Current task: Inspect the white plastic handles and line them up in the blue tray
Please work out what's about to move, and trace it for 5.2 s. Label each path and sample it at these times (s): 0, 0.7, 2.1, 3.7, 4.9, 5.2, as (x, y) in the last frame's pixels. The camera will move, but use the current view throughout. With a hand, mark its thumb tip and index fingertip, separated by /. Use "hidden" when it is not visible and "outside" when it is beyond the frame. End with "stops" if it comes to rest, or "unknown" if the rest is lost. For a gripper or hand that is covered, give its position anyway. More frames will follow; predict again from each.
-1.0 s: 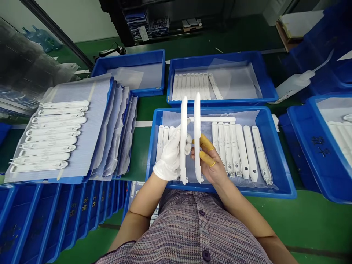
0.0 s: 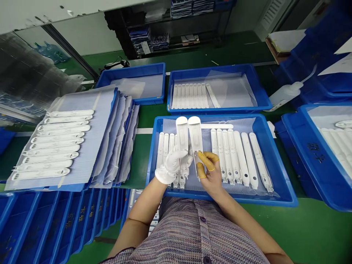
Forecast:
white plastic handle: (183, 148) (188, 155) (196, 156) hidden hidden hidden
white plastic handle: (196, 145) (200, 156) hidden (195, 168) hidden hidden
white plastic handle: (215, 147) (215, 147) (229, 165) (198, 152) hidden hidden
white plastic handle: (222, 154) (222, 154) (222, 154) (201, 164) (205, 173) (206, 173)
left hand: (188, 151)/(193, 141) (191, 145)/(188, 135) (215, 151)/(210, 136) (187, 140)/(191, 138) (200, 149)/(200, 144) (201, 151)/(199, 147)
right hand: (200, 164)/(198, 154) (201, 161)/(199, 148) (214, 133)/(211, 131) (201, 162)/(200, 152) (209, 144)/(213, 133) (206, 146)/(209, 135)

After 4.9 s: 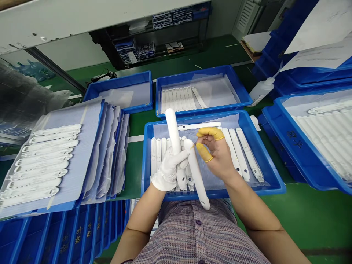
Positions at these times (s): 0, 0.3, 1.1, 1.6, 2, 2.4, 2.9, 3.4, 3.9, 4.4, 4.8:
white plastic handle: (176, 145) (176, 145) (173, 148) (171, 151) (170, 151) (169, 152) stops
left hand: (189, 150)/(190, 145) (190, 152)/(190, 148) (189, 155)/(188, 157) (189, 158)/(187, 160) (188, 156)/(186, 154) (188, 157)/(186, 155) (187, 157)/(185, 157) (187, 158)/(184, 164) (186, 158)/(182, 166) (185, 158)/(181, 170) (184, 158)/(179, 172)
right hand: (196, 144)/(199, 133) (193, 146)/(196, 134) (193, 163)/(194, 169) (192, 165)/(194, 170) (192, 166)/(191, 168) (191, 165)/(191, 169) stops

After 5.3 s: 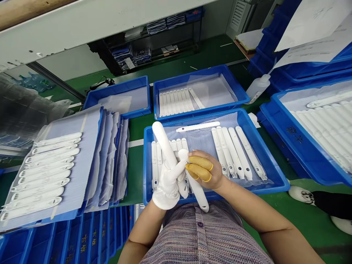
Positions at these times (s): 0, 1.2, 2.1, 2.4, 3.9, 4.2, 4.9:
white plastic handle: (169, 155) (170, 156) (169, 145) (168, 147) (181, 136) (192, 148) (190, 145)
white plastic handle: (194, 183) (193, 182) (167, 159) (166, 175) hidden hidden hidden
white plastic handle: hidden hidden hidden hidden (205, 126) (205, 126) (216, 148)
white plastic handle: hidden hidden hidden hidden (239, 147) (239, 147) (214, 155)
white plastic handle: hidden hidden hidden hidden (244, 141) (244, 141) (219, 149)
left hand: (185, 159)/(184, 164) (180, 157)/(183, 158) (153, 147)/(165, 142) (161, 162)/(164, 162) unknown
right hand: (189, 167)/(187, 171) (188, 163)/(189, 160) (177, 169)/(175, 165) (174, 169)/(173, 171) (182, 148)/(181, 150) (195, 159)/(195, 160) (198, 167)/(196, 164)

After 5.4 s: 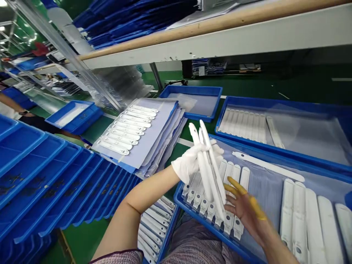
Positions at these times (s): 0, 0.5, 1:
white plastic handle: (213, 161) (169, 141) hidden
white plastic handle: (201, 163) (159, 168) (131, 140)
white plastic handle: (210, 176) (154, 143) (132, 131)
left hand: (211, 148)/(215, 141) (166, 142)/(168, 141) (144, 132)/(140, 135)
right hand: (248, 194)/(228, 180) (187, 163)/(181, 166) unknown

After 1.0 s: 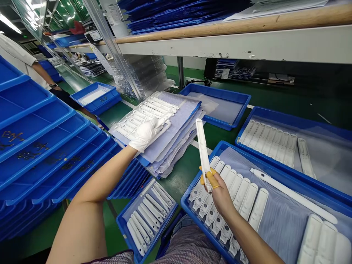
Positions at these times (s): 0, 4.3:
white plastic handle: (154, 135) (139, 155)
white plastic handle: (157, 126) (202, 109)

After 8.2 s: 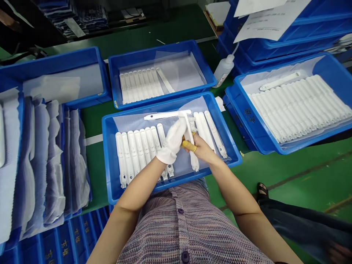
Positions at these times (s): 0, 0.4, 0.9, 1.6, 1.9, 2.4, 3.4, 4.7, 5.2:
white plastic handle: (184, 131) (147, 144) (138, 145) (115, 152) (112, 154) (130, 151) (122, 147) (96, 156) (93, 160)
white plastic handle: (192, 147) (182, 144) (182, 144) (182, 144) (182, 144) (192, 145) (137, 146) (109, 139) (95, 140)
left hand: (185, 121)/(191, 119) (139, 114)/(144, 102) (117, 115)/(130, 105) (85, 123)/(117, 141) (85, 124)/(115, 144) (127, 128)/(128, 127) (132, 136)/(130, 135) (120, 147)/(120, 151) (120, 154)/(121, 155)
right hand: (185, 141)/(185, 142) (158, 175)/(152, 166) (143, 180)/(141, 164) (133, 178)/(130, 183) (130, 181)/(130, 185) (188, 151)/(191, 141) (147, 176)/(135, 147) (137, 176)/(129, 183) (139, 178)/(123, 173)

